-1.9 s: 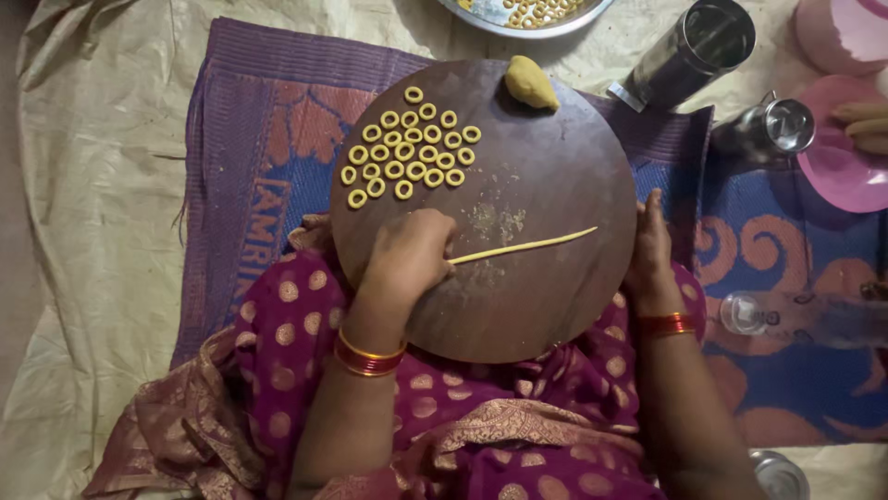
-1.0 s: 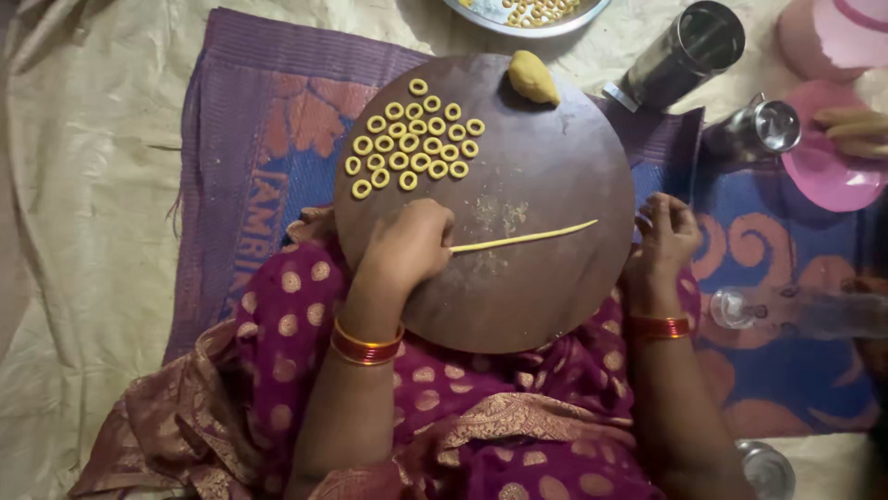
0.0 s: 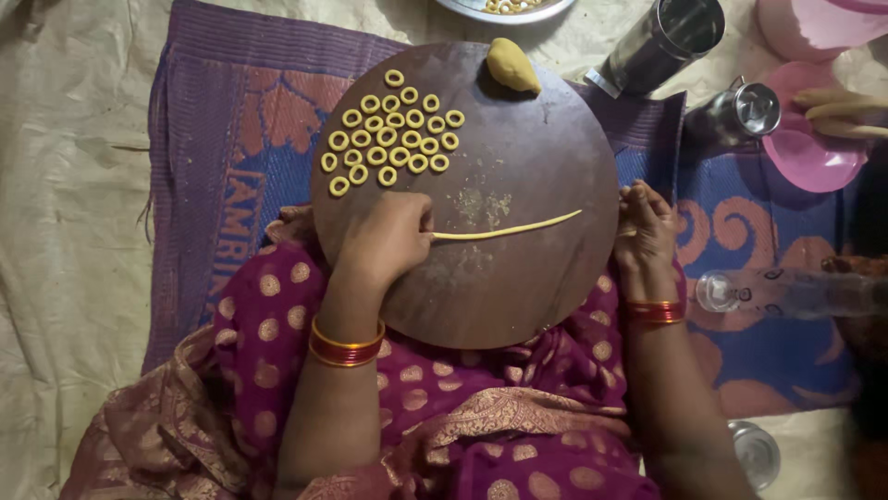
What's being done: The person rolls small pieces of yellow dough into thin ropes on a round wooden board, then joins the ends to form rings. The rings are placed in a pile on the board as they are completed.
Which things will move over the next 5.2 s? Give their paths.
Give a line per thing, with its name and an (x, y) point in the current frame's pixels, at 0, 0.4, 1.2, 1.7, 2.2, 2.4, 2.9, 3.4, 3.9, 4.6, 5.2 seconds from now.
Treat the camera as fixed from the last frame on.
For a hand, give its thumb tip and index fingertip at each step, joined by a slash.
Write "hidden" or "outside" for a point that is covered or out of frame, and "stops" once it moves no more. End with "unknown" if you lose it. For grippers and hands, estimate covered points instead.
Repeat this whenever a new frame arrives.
yellow dough rope: (508, 231) (508, 231) (508, 230) (506, 232) (507, 229) (481, 204) (494, 185) (494, 171) (487, 172) (484, 185) (518, 188)
left hand: (424, 232)/(424, 227) (427, 233)/(424, 227) (430, 232)/(424, 224) (435, 228)/(428, 216) (459, 219)/(460, 216) (457, 208)/(463, 202) (464, 196)/(468, 193) (472, 208)/(475, 206) (466, 190)/(466, 181) (469, 181)/(465, 167) (480, 189)/(476, 166)
right hand: (639, 189)/(639, 186) (638, 186)/(636, 200) (652, 184)/(644, 202) (649, 182)/(643, 186) (486, 252)/(488, 212) (494, 214)/(486, 191) (515, 188)/(507, 162) (512, 171)/(507, 148) (505, 179)/(496, 157) (487, 189)/(483, 170) (489, 187)/(491, 181)

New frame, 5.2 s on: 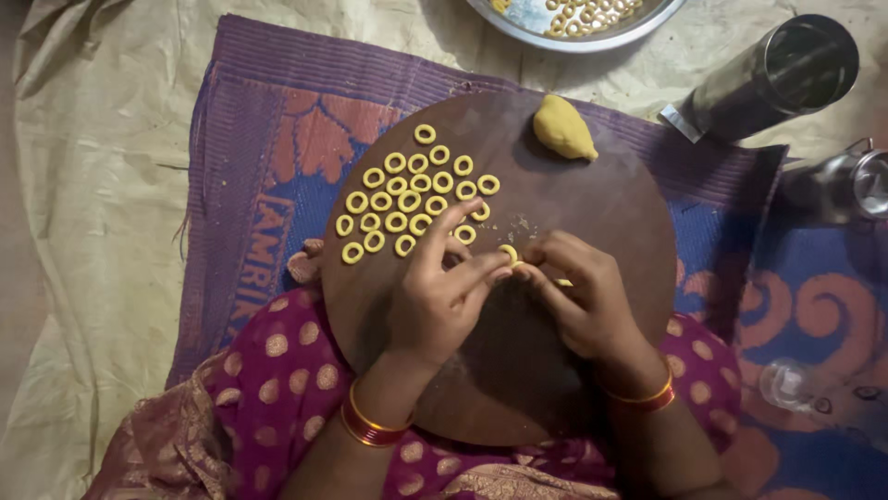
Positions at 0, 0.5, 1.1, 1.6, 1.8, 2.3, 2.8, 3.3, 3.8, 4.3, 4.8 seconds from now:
yellow dough rope: (552, 279) (562, 272) (561, 275) (563, 271) (563, 272) (542, 239) (506, 265) (530, 252) (535, 251) (536, 247) (518, 252)
yellow dough ring: (508, 256) (511, 266) (517, 276) (392, 260) (395, 262) (390, 260) stops
left hand: (508, 273)/(505, 251) (506, 277)/(505, 265) (514, 283)/(516, 274) (396, 265)/(385, 264) (400, 268)/(383, 268) (396, 253)/(397, 251) (491, 264)/(481, 231) (505, 273)/(513, 266) (519, 288)/(523, 288) (511, 282)/(525, 287) (504, 277)/(506, 261)
right hand: (520, 271)/(523, 262) (572, 236)/(558, 245) (578, 230)/(562, 241) (580, 229)/(563, 239) (578, 230)/(563, 238) (544, 258)/(541, 236) (528, 282)/(509, 242) (536, 258)/(529, 235) (540, 253)/(532, 229) (545, 249)/(550, 229) (532, 261)/(540, 245)

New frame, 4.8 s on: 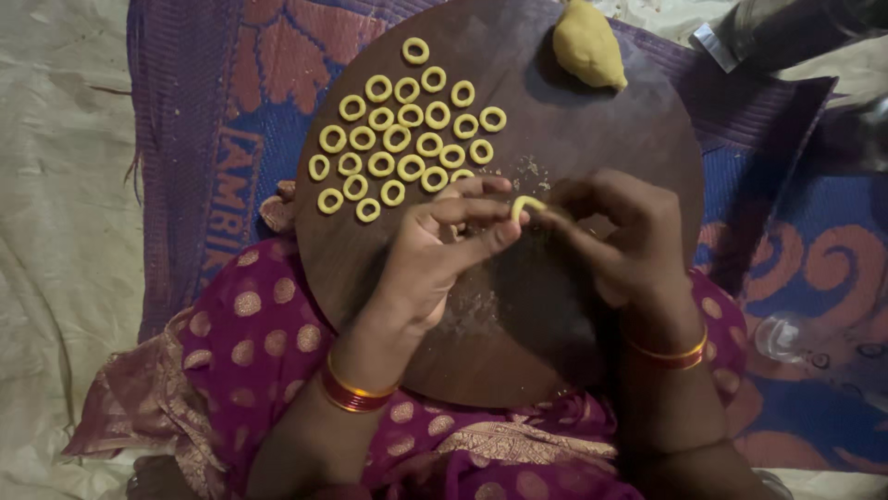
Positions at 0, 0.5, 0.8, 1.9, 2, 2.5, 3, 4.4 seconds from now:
yellow dough rope: (529, 203) (525, 232) (528, 220) (626, 186) (625, 187) (625, 184) (622, 186) (537, 210)
yellow dough ring: hidden hidden hidden (521, 228) (526, 231) (436, 175) (431, 206) (423, 209)
left hand: (512, 234)/(515, 213) (503, 218)/(504, 194) (511, 218)/(508, 195) (514, 233)/(521, 229) (513, 241)/(516, 234) (423, 206)/(435, 195) (429, 216)/(421, 211) (516, 237)/(516, 215)
right hand: (545, 212)/(555, 194) (531, 244)/(534, 222) (539, 233)/(535, 220) (654, 183)/(625, 195) (655, 182)/(625, 196) (653, 181)/(624, 192) (649, 180)/(622, 193) (558, 219)/(550, 198)

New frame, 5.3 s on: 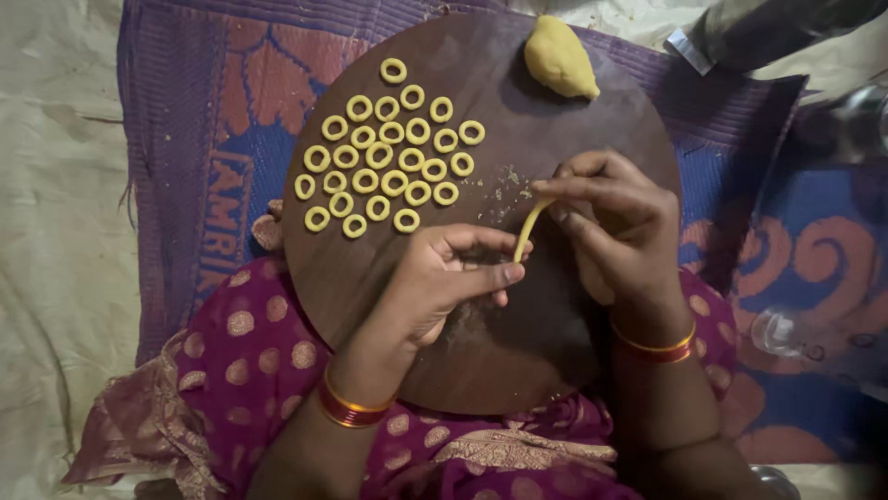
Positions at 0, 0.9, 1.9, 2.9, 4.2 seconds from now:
yellow dough rope: (533, 219) (506, 232) (524, 229) (600, 190) (598, 188)
yellow dough ring: hidden hidden (504, 221) (507, 239) hidden
left hand: (513, 270)/(519, 246) (486, 237)/(493, 215) (509, 238)/(503, 215) (506, 254)/(504, 247) (398, 219)/(399, 203)
right hand: (557, 213)/(547, 184) (519, 248)/(513, 221) (526, 234)/(520, 228) (617, 180)/(599, 190) (619, 180)/(597, 192)

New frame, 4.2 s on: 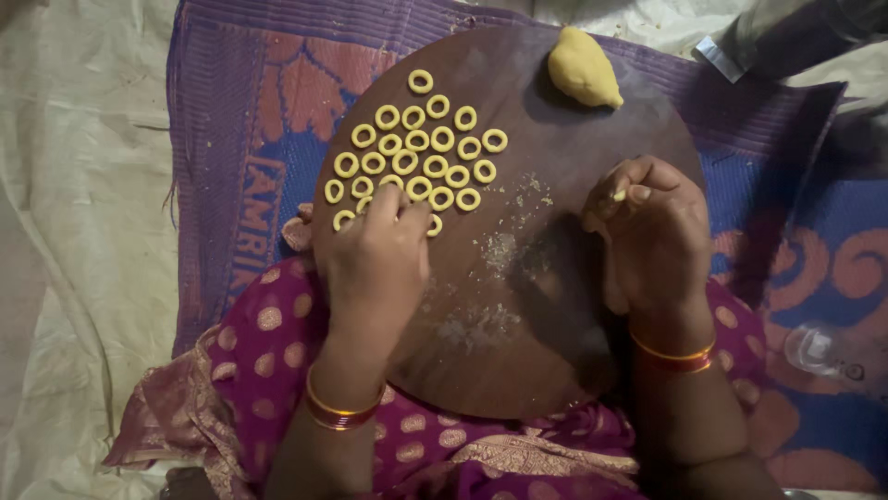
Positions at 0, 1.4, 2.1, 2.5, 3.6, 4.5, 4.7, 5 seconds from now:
yellow dough rope: (617, 196) (573, 222) (571, 224) (567, 228) (543, 207) (528, 237) stops
yellow dough ring: (431, 225) (530, 252) (529, 255) (526, 251) (430, 231) stops
left hand: (421, 223)/(422, 208) (506, 258)/(517, 247) (510, 255)/(521, 252) (516, 262)/(516, 255) (461, 235)/(435, 221) (503, 252)/(510, 223) (504, 252)/(513, 243) (506, 256)/(518, 256)
right hand: (639, 189)/(616, 200) (550, 247)/(564, 221) (547, 251)/(559, 225) (548, 251)/(557, 225) (561, 230)/(544, 204) (546, 253)/(540, 213) (553, 251)/(544, 214) (555, 250)/(543, 218)

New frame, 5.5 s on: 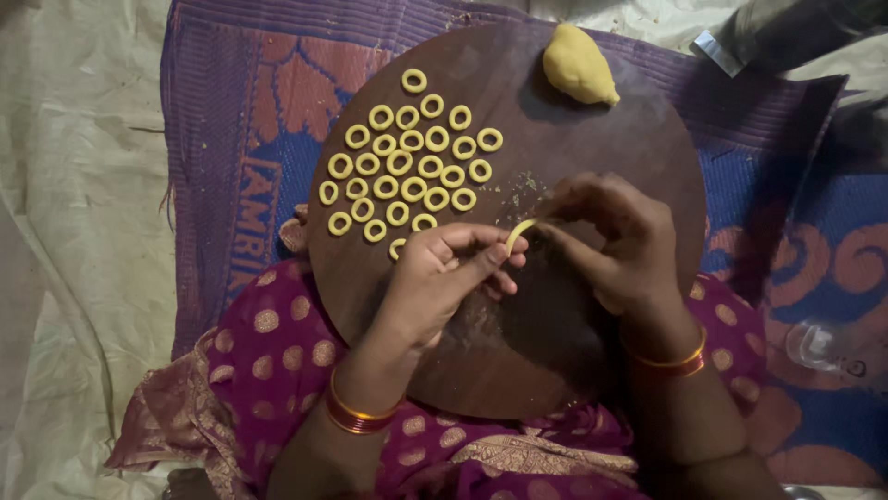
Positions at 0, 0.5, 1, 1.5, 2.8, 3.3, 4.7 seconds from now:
yellow dough rope: (519, 231) (512, 226) (519, 223) (519, 225) (529, 254) (519, 247) (359, 245)
left hand: (501, 250)/(515, 243) (509, 250)/(512, 229) (515, 239)/(512, 217) (518, 243)/(518, 223) (514, 253)/(524, 262) (503, 254)/(517, 241) (358, 254)/(351, 249)
right hand: (545, 230)/(555, 197) (530, 246)/(550, 183) (543, 235)/(564, 160) (548, 229)/(572, 153) (547, 234)/(536, 234) (555, 227)/(542, 227) (570, 216)/(559, 220)

